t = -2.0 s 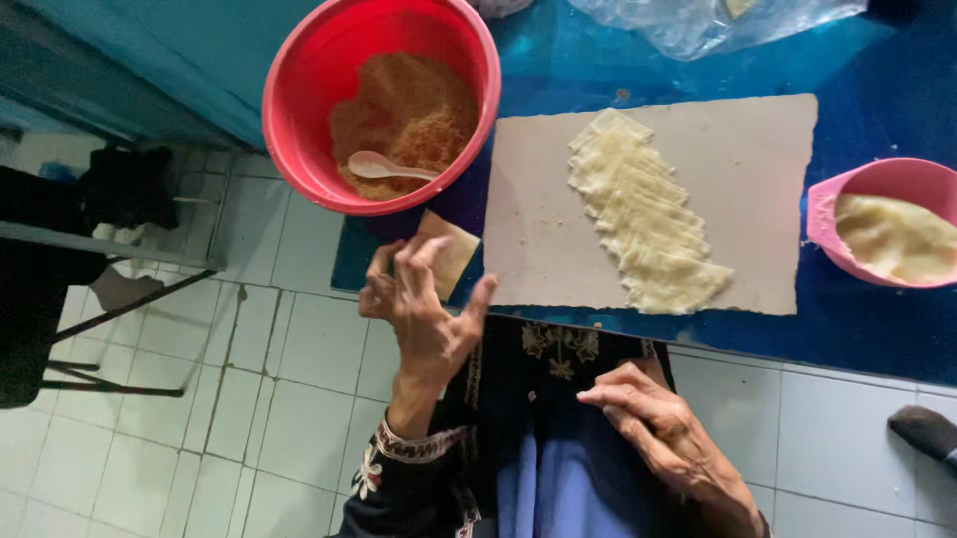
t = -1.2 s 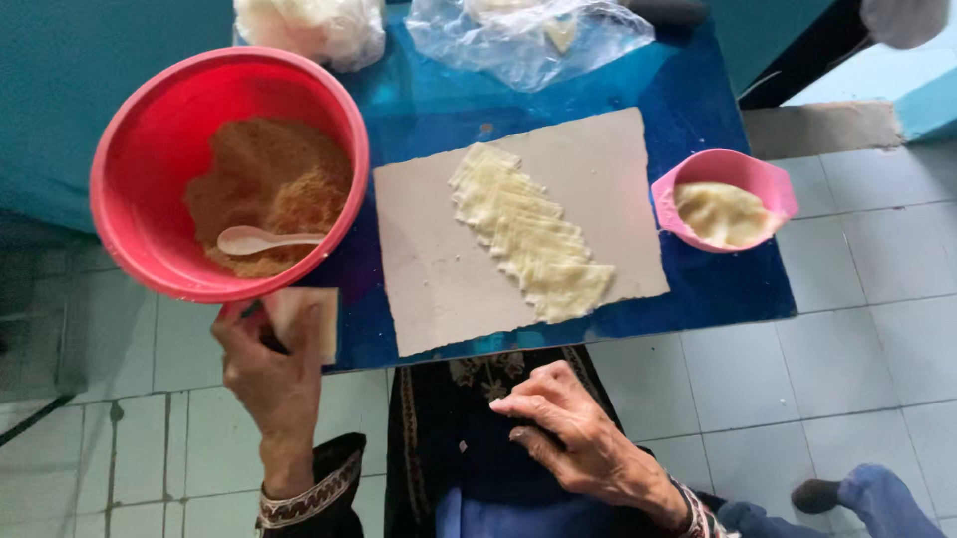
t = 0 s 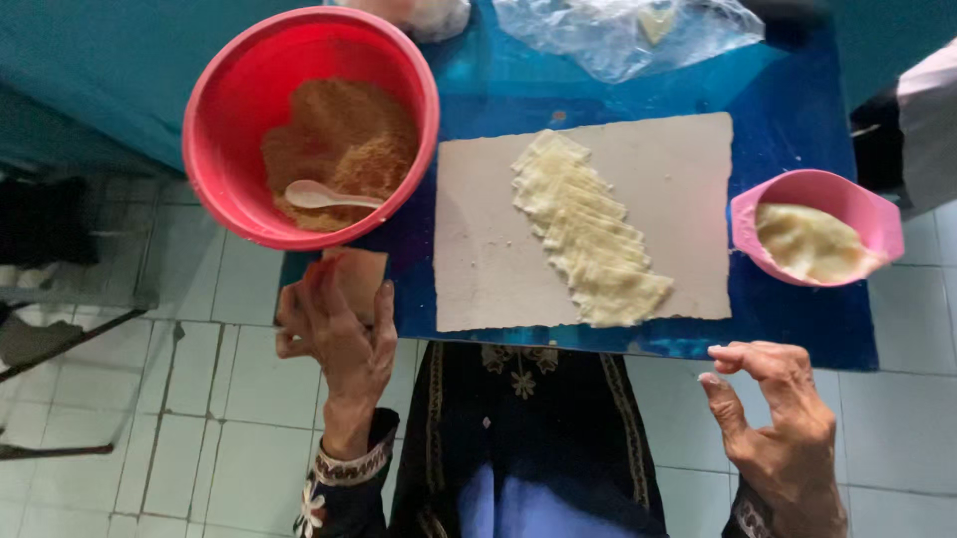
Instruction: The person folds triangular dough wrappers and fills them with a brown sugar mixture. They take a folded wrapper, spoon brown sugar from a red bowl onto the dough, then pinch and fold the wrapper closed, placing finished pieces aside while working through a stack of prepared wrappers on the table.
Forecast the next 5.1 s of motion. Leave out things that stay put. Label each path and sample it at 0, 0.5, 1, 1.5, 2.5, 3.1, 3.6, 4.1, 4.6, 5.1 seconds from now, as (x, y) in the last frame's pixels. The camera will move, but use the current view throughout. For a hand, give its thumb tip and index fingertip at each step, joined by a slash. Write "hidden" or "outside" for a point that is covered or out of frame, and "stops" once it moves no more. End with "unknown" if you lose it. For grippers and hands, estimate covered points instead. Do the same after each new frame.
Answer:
small pink bowl of paste: (816, 227) (816, 227) (810, 232) (817, 238) (774, 204) stops
grey rectangular board: (583, 224) (583, 224) (574, 227) (603, 227) (619, 231) stops
left hand: (394, 286)/(350, 256) (386, 286)/(321, 262) (478, 316)/(433, 247) (495, 308)/(467, 235) (519, 324)/(492, 249) (363, 289)/(305, 265) (365, 292)/(326, 278) (367, 293)/(320, 281) (345, 294)/(299, 270) (332, 283)/(282, 262)
right hand: (701, 377)/(723, 349) (668, 366)/(674, 334) (902, 264)/outside (887, 244)/(929, 206) (806, 294)/(818, 270) (656, 384)/(650, 361) (524, 418)/(513, 394) (770, 395)/(798, 362) (475, 368)/(460, 337) (511, 438)/(485, 383)

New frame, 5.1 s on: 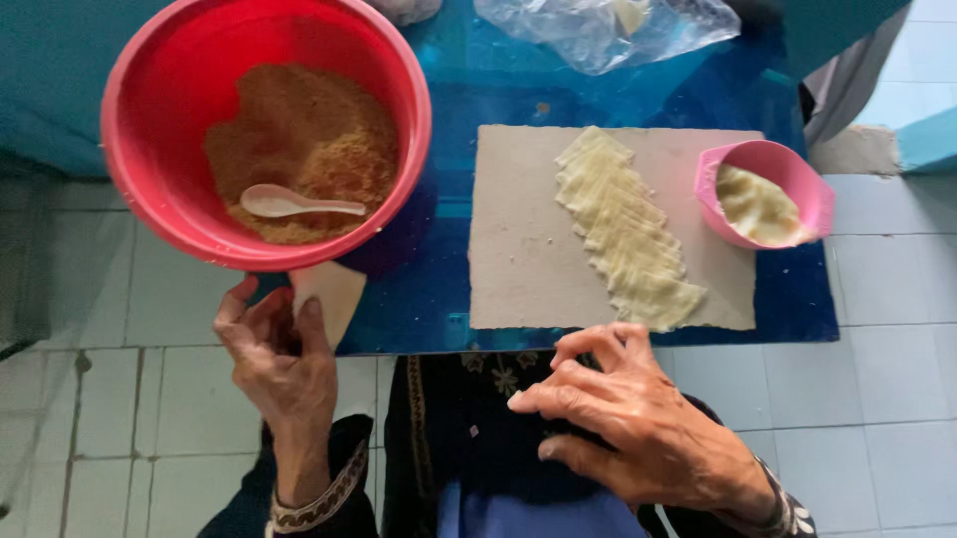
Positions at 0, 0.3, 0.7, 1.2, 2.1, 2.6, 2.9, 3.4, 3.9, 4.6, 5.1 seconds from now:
white plastic spoon: (295, 203) (295, 203) (295, 203) (295, 203) (295, 203) (295, 203) (295, 203) (295, 203) (295, 203) (277, 188) (269, 191)
single dough wrapper: hidden hidden (653, 304) (653, 308) (510, 288) (510, 303) (511, 308) (526, 266) (521, 296) stops
left hand: (311, 301)/(248, 282) (311, 306)/(242, 289) (528, 360)/(522, 342) (604, 355)/(620, 331) (493, 317)/(468, 273) (483, 327)/(480, 319) (475, 311)/(474, 308) (483, 276)/(492, 264) (494, 311)/(491, 309) (496, 311)/(476, 247) (490, 315)/(474, 272)
right hand: (547, 451)/(520, 398) (566, 338)/(556, 297) (666, 342)/(668, 291) (672, 323)/(670, 280) (539, 306)/(509, 288) (521, 324)/(511, 302) (527, 344)/(515, 293) (559, 270)/(543, 252) (556, 311)/(544, 263) (276, 209)/(280, 167) (272, 196)/(262, 164)

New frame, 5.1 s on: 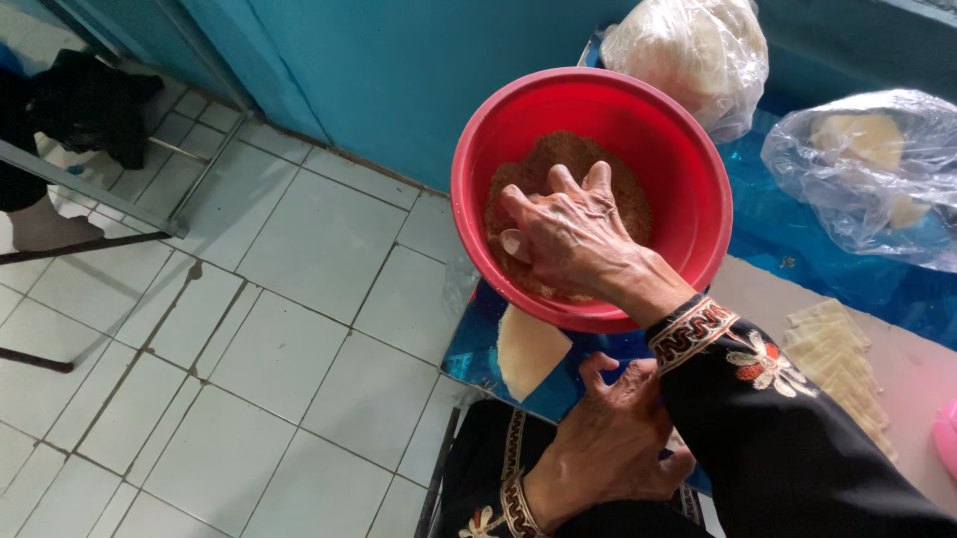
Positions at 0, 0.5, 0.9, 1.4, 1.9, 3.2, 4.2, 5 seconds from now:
white plastic spoon: (517, 245) (517, 243) (604, 289) (647, 258) (629, 276) (737, 452) (750, 389) (615, 295)
single dough wrapper: (676, 444) (676, 444) (676, 444) (676, 444) (676, 444) (676, 444) (676, 444) (713, 452)
left hand: (683, 455)/(681, 405) (693, 454)/(692, 389) (692, 456)/(684, 392) (698, 453)/(690, 383) (692, 441)/(686, 356) (674, 453)/(677, 434) (677, 448)/(675, 437) (687, 454)/(698, 441)
right hand: (519, 251)/(525, 221) (510, 243)/(510, 194) (617, 271)/(590, 238) (667, 242)/(652, 226) (653, 251)/(645, 238) (795, 499)/(800, 486) (839, 450)/(877, 458) (757, 496)/(771, 481)

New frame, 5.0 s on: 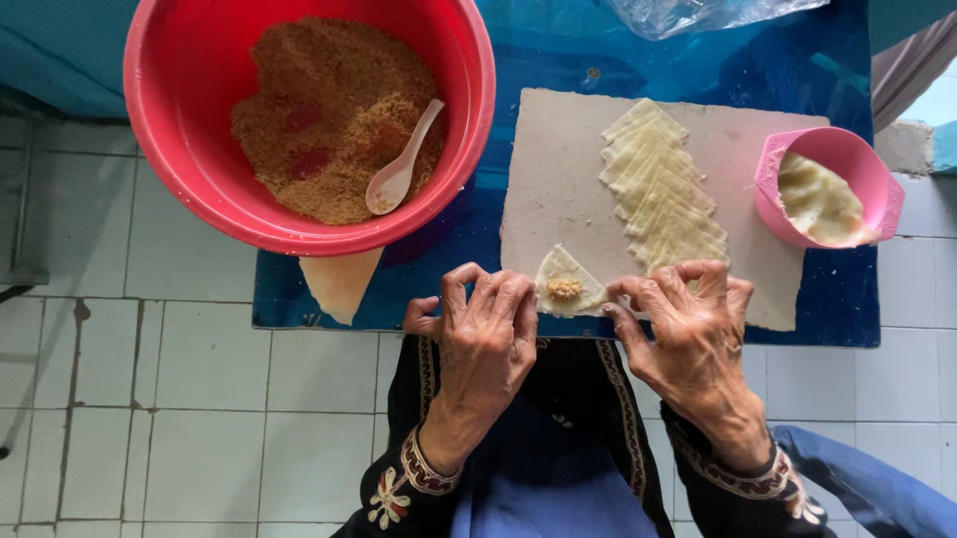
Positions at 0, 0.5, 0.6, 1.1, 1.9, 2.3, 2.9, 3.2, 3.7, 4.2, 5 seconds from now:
single dough wrapper: (565, 285) (565, 286) (565, 286) (565, 286) (561, 283) (561, 283) (560, 272) (558, 270) (557, 266) stops
left hand: (530, 297)/(529, 282) (538, 299)/(538, 276) (541, 299)/(541, 276) (543, 298)/(542, 278) (533, 310)/(549, 304) (538, 306)/(545, 302) (550, 289)/(550, 280) (547, 282)/(552, 271) (544, 287)/(549, 281) (546, 281)/(554, 270) (542, 277)/(547, 270)
right hand: (610, 309)/(615, 292) (605, 307)/(606, 292) (606, 310)/(607, 295) (604, 310)/(607, 292) (580, 304)/(588, 282) (574, 318)/(574, 294) (581, 289)/(577, 277) (582, 284)/(573, 271) (578, 298)/(570, 276) (572, 280)/(569, 270) (572, 275)/(567, 265)

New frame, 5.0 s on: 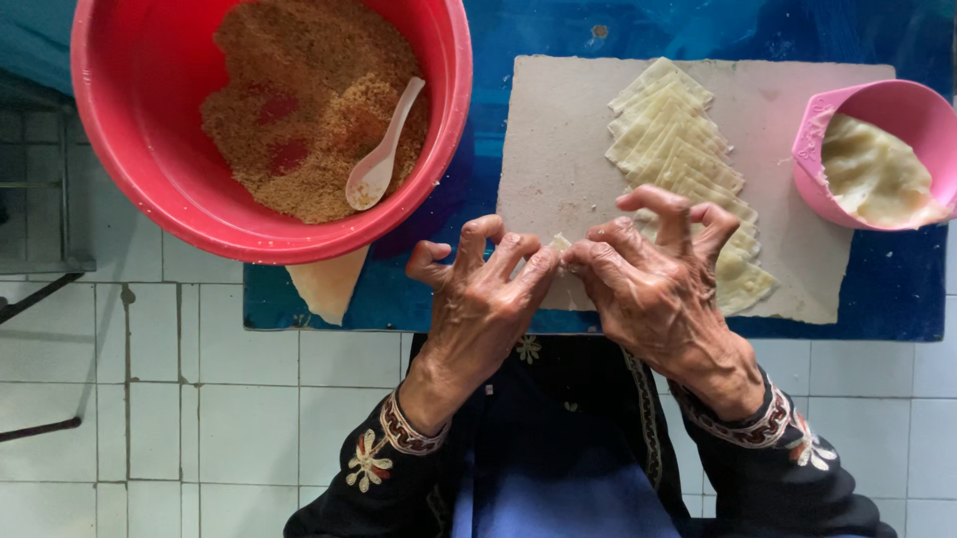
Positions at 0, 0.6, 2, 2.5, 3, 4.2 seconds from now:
single dough wrapper: (559, 248) (559, 252) (491, 219) (490, 203) stops
single dough wrapper: (743, 284) (743, 284) (743, 284) (722, 297) (712, 301) (735, 192)
left hand: (544, 267)/(549, 260) (537, 267)/(548, 240) (483, 241)/(475, 192) (653, 316)/(682, 277) (659, 323)/(673, 299) (664, 325)/(668, 274)
right hand: (578, 264)/(571, 254) (582, 257)/(575, 249) (718, 331)/(731, 315) (732, 302)/(746, 291) (723, 300)/(740, 291) (776, 210)/(786, 200)

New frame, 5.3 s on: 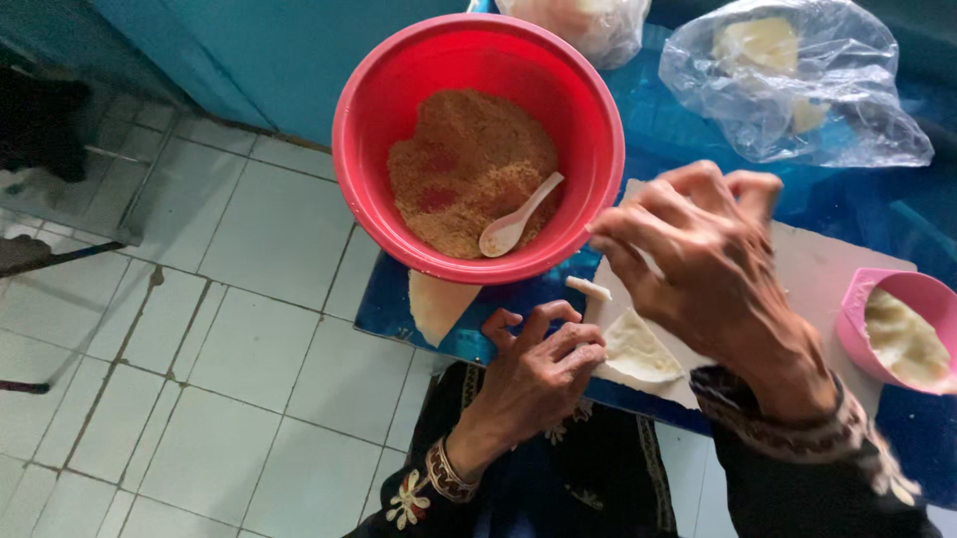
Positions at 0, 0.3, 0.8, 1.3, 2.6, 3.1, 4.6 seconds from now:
white plastic spoon: (517, 220) (511, 226) (514, 192) (517, 215) (651, 354) (648, 362) (513, 230)
left hand: (592, 365)/(601, 360) (579, 378)/(594, 354) (580, 386)/(594, 347) (583, 378)/(588, 366) (584, 369)/(583, 357) (580, 364)/(574, 347) (591, 373)/(589, 354)
right hand: (599, 252)/(604, 232) (535, 202)/(527, 195) (543, 188)/(530, 165) (543, 200)/(531, 199) (705, 381)/(698, 353) (715, 398)/(698, 363) (672, 390)/(683, 377)

